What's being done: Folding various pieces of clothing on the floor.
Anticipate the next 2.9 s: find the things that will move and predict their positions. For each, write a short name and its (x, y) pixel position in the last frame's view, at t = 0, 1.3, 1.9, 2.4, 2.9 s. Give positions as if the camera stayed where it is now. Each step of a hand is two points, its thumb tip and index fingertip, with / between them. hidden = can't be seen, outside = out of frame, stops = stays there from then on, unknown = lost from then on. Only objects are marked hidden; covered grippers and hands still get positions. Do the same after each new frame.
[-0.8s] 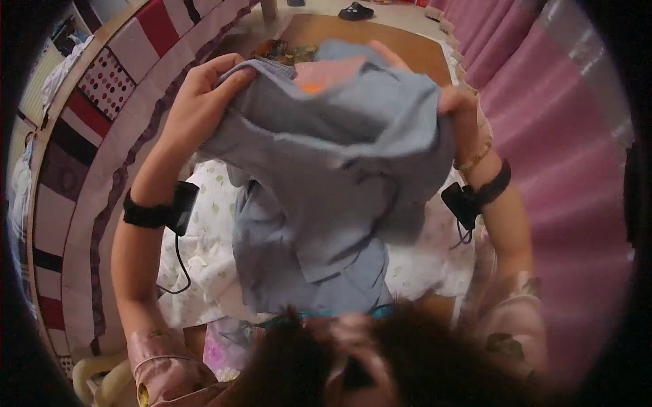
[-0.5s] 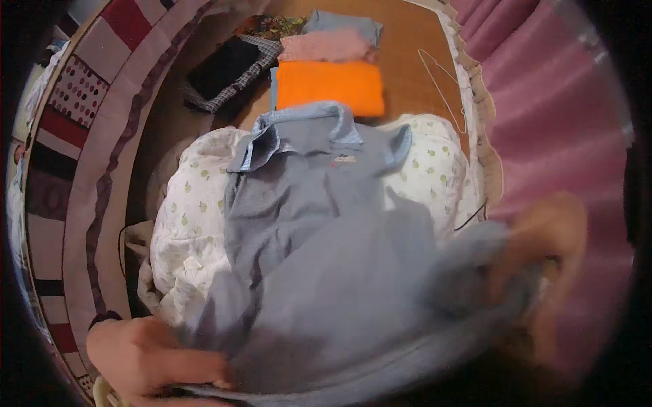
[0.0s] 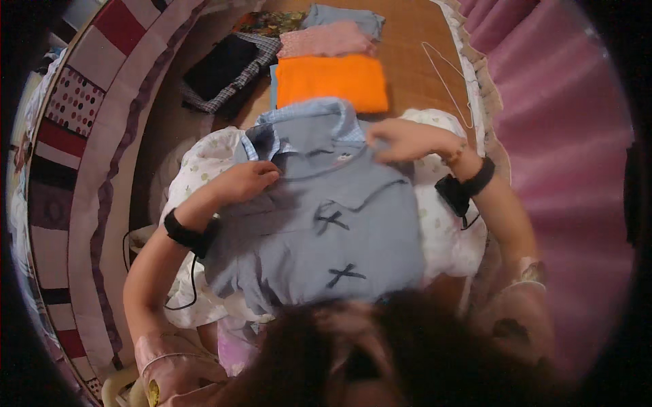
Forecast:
grey-blue top with dark bows: (326, 239) (320, 215) (314, 191) (310, 166) outside
grey-blue polo shirt with light blue collar: (306, 142) (306, 132) (308, 122) (303, 78) hidden
left hand: (277, 174)/(275, 172) (266, 159)/(266, 156) (258, 141)/(255, 137) (240, 114)/(236, 100) unknown
right hand: (380, 159)/(375, 148) (361, 127)/(358, 125) (361, 129)/(360, 127) (384, 89)/(377, 79) unknown

